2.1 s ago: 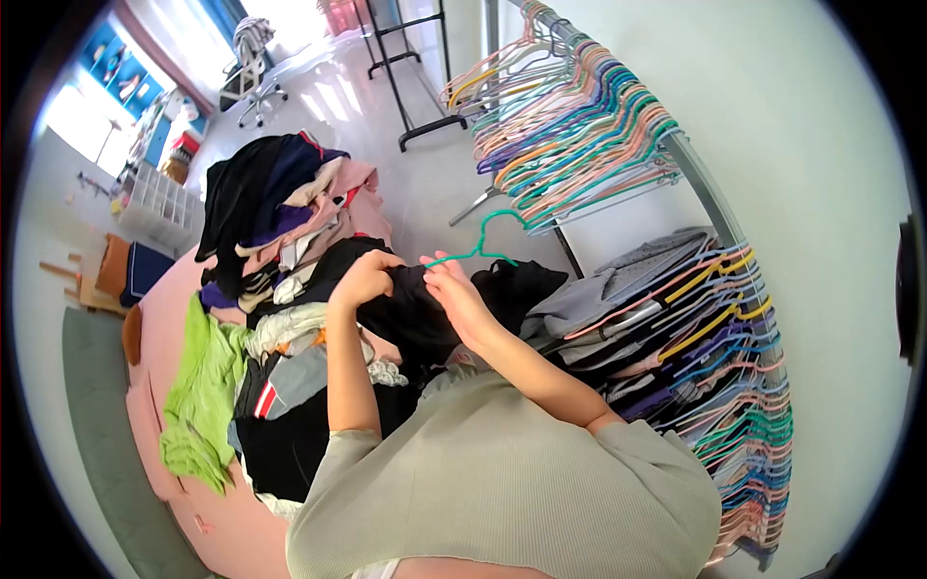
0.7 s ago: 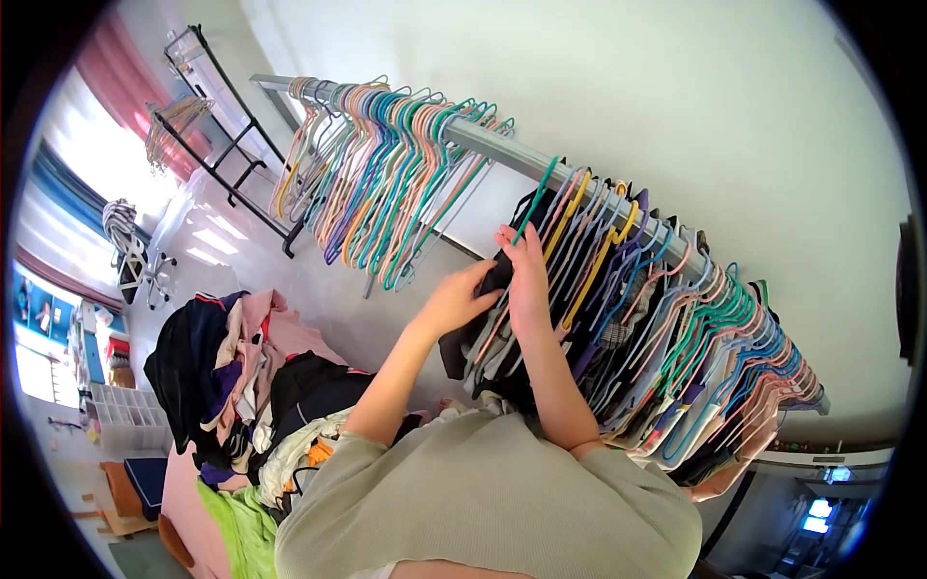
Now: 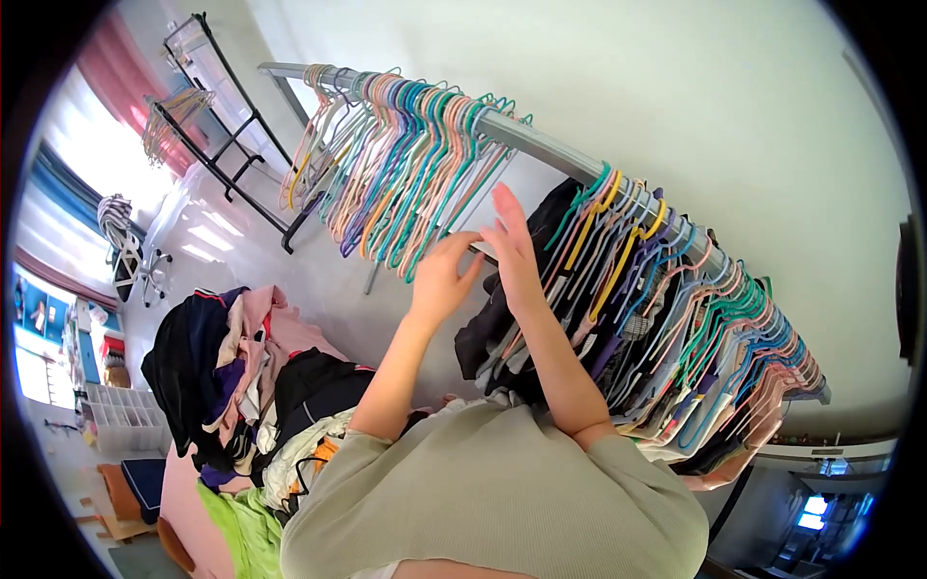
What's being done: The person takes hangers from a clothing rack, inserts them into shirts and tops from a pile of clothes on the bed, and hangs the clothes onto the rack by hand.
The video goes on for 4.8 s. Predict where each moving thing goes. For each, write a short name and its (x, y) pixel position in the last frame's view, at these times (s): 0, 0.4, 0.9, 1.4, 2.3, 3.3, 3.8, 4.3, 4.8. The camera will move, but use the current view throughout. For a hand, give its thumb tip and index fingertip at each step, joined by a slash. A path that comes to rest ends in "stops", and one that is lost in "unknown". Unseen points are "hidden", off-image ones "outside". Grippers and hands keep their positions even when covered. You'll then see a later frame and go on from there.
light blue hanger: hidden (462, 185) (479, 174) (477, 204) (361, 458) outside outside outside outside
black top: (359, 562) (359, 562) (359, 562) (359, 562) (359, 562) (359, 562) (359, 562) outside (393, 577)
left hand: (481, 260)/(481, 242) (461, 250)/(453, 211) (454, 235)/(457, 202) (435, 274)/(435, 255) (370, 513)/(366, 500) outside outside outside (430, 578)/outside
right hand: (489, 231)/(507, 183) (475, 174)/(476, 164) (493, 179)/(482, 165) (498, 230)/(479, 198) (350, 480)/(324, 449) outside outside outside outside

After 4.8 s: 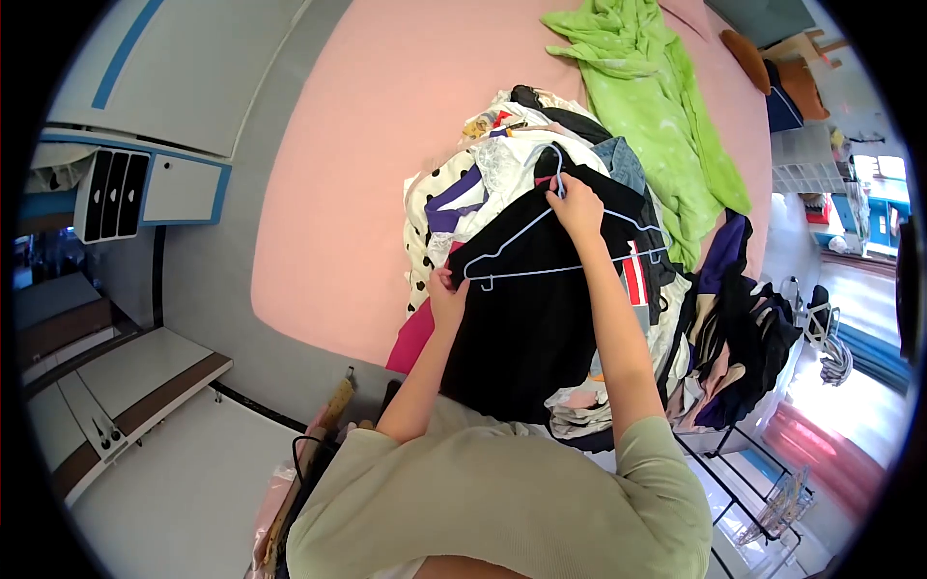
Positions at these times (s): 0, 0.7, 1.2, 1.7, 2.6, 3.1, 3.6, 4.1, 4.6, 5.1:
light blue hanger: (558, 229) (629, 333) (646, 477) (599, 518) (605, 540) (606, 541) (619, 557) (614, 550) (610, 520) (625, 505)
black top: (524, 301) (538, 357) (560, 420) (543, 447) (538, 461) (539, 459) (541, 466) (539, 466) (544, 458) (548, 454)
left hand: (466, 282)/(447, 273) (476, 328)/(498, 312) (593, 437)/(592, 430) (613, 471)/(602, 461) (601, 494)/(605, 478) (607, 494)/(607, 481) (607, 504)/(611, 489) (598, 511)/(604, 496) (597, 514)/(602, 502) (624, 496)/(628, 482)
right hand: (551, 195)/(558, 192) (671, 300)/(673, 303) (693, 479)/(683, 480) (635, 535)/(617, 530) (637, 559)/(620, 552) (635, 559)/(621, 549) (647, 570)/(636, 561) (640, 560)/(630, 550) (643, 522)/(625, 502) (586, 495)/(586, 498)

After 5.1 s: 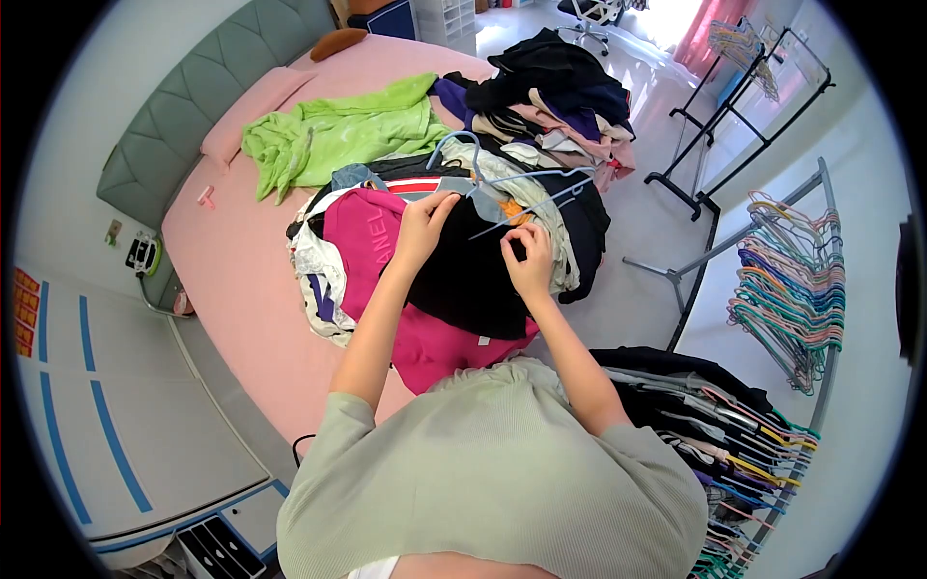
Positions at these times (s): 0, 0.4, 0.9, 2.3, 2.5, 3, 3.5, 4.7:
light blue hanger: (490, 198) (490, 209) (460, 198) (622, 150) (680, 161) (767, 205) (772, 238) (745, 239)
black top: (468, 275) (466, 279) (475, 262) (613, 216) (659, 220) (722, 242) (735, 257) (721, 249)
left hand: (455, 199)/(455, 197) (455, 209)/(456, 207) (432, 215)/(439, 211) (599, 157)/(601, 154) (655, 160)/(656, 156) (691, 148)/(685, 143) (728, 187)/(726, 179) (725, 215)/(731, 215)
right hand: (504, 242)/(512, 243) (499, 274)/(496, 268) (571, 215)/(566, 189) (700, 188)/(700, 178) (727, 195)/(727, 187) (787, 254)/(787, 253) (791, 283)/(791, 283) (741, 268)/(737, 254)

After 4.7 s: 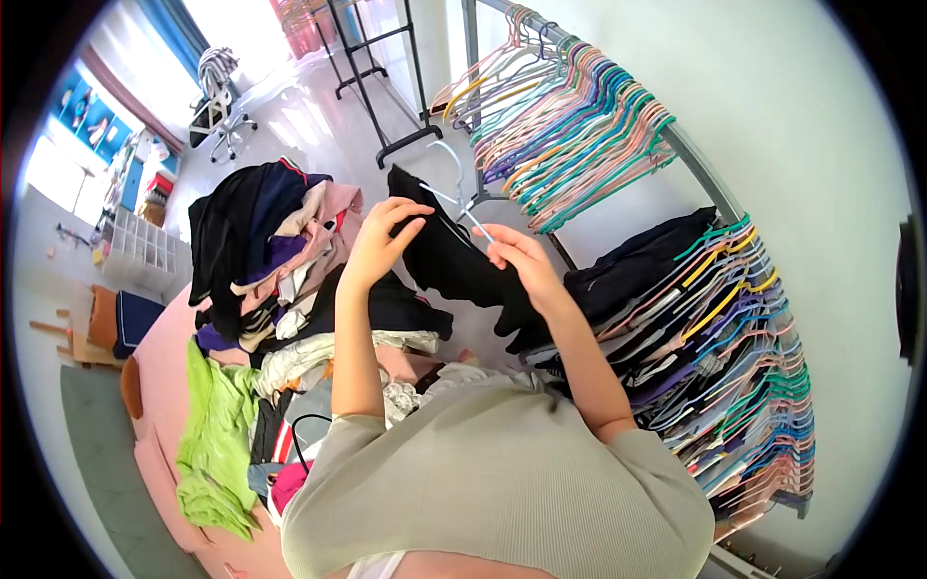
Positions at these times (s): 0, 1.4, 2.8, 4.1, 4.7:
light blue hanger: (463, 214) (581, 271) (696, 234) stops
black top: (456, 261) (506, 324) (580, 301) (569, 289) (569, 289)
green hanger: hidden hidden (635, 185) (622, 172) (640, 165)
left hand: (421, 225)/(426, 213) (512, 351)/(505, 342) (616, 289)/(640, 269) (574, 214)/(592, 191) (574, 210)/(572, 199)
right hand: (493, 245)/(475, 235) (576, 318)/(559, 287) (673, 257)/(695, 238) (650, 174)/(643, 166) (654, 174)/(645, 159)

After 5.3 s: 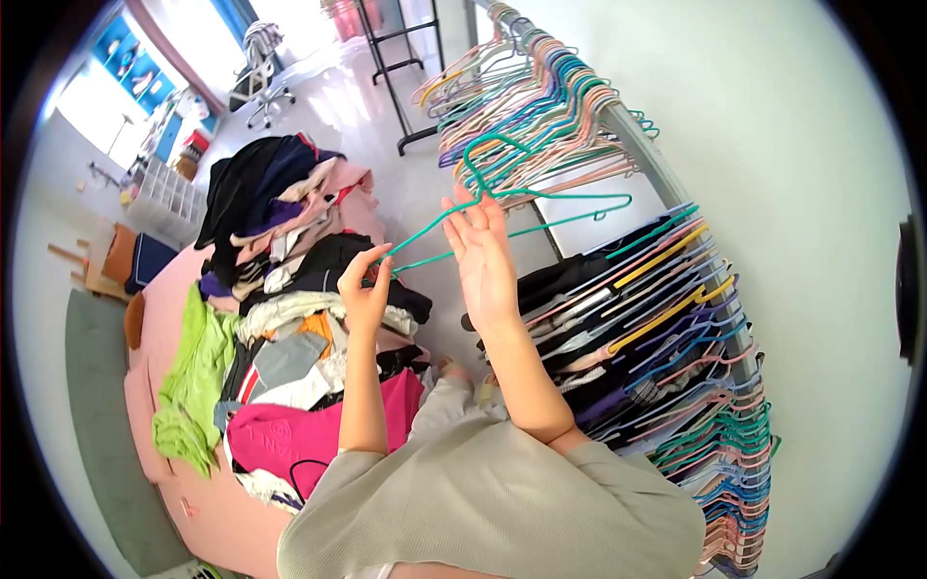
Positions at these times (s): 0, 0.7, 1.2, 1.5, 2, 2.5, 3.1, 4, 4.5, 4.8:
green hanger: (492, 217) (293, 399) (268, 500) (264, 511) (242, 477) (241, 457) (248, 457) (224, 440) (205, 426) (201, 420)
magenta Chanel top: (307, 439) (307, 439) (307, 439) (307, 439) (307, 439) (307, 439) (315, 447) (300, 458) (257, 464) (225, 459)
left hand: (388, 258)/(388, 248) (290, 416)/(273, 392) (271, 496)/(254, 488) (276, 518)/(274, 518) (278, 511)/(280, 510) (302, 498)/(300, 506) (289, 487)/(295, 490) (273, 499)/(280, 498) (188, 491)/(189, 486) (147, 481)/(149, 477)
right hand: (471, 227)/(475, 189) (283, 402)/(282, 353) (269, 474)/(290, 470) (256, 491)/(270, 481) (236, 465)/(240, 461) (235, 456)/(236, 454) (249, 463)/(242, 456) (217, 420)/(214, 416) (189, 388)/(194, 384) (178, 371)/(185, 365)

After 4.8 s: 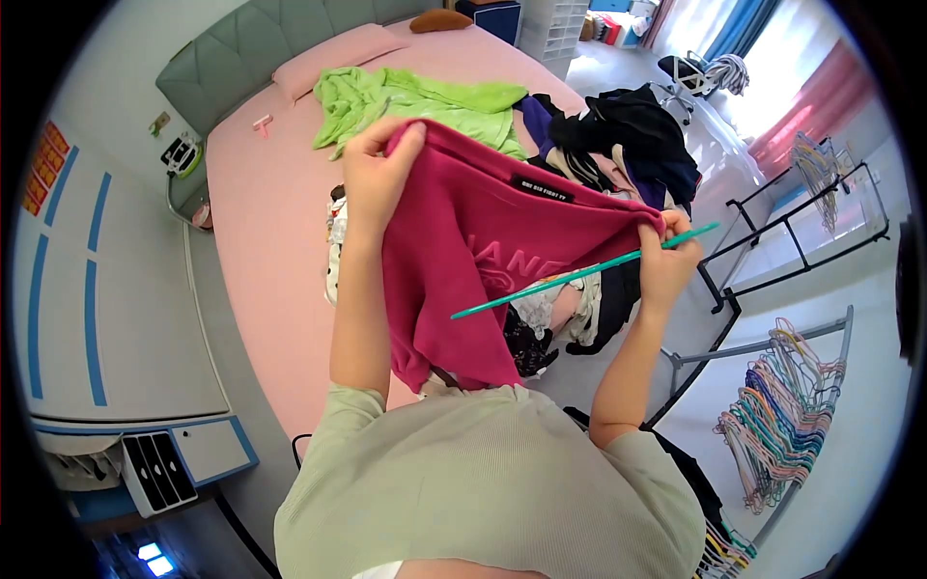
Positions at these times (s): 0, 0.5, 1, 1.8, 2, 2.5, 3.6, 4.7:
green hanger: (601, 266) (609, 277) (624, 245) (525, 228) (512, 226) (488, 220) (461, 218) (449, 234)
magenta Chanel top: (471, 246) (472, 286) (473, 290) (464, 301) (463, 302) (464, 289) (460, 285) (465, 294)
left hand: (420, 129)/(420, 129) (474, 218)/(472, 218) (490, 225)/(485, 221) (515, 224)/(511, 217) (500, 224)/(497, 217) (467, 211)/(469, 211) (444, 223)/(451, 217) (459, 231)/(449, 236)
right hand: (639, 216)/(650, 229) (634, 234)/(640, 242) (676, 218)/(667, 235) (516, 200)/(525, 204) (519, 197)/(517, 203) (544, 253)/(559, 248) (591, 213)/(577, 205) (594, 226)/(579, 214)

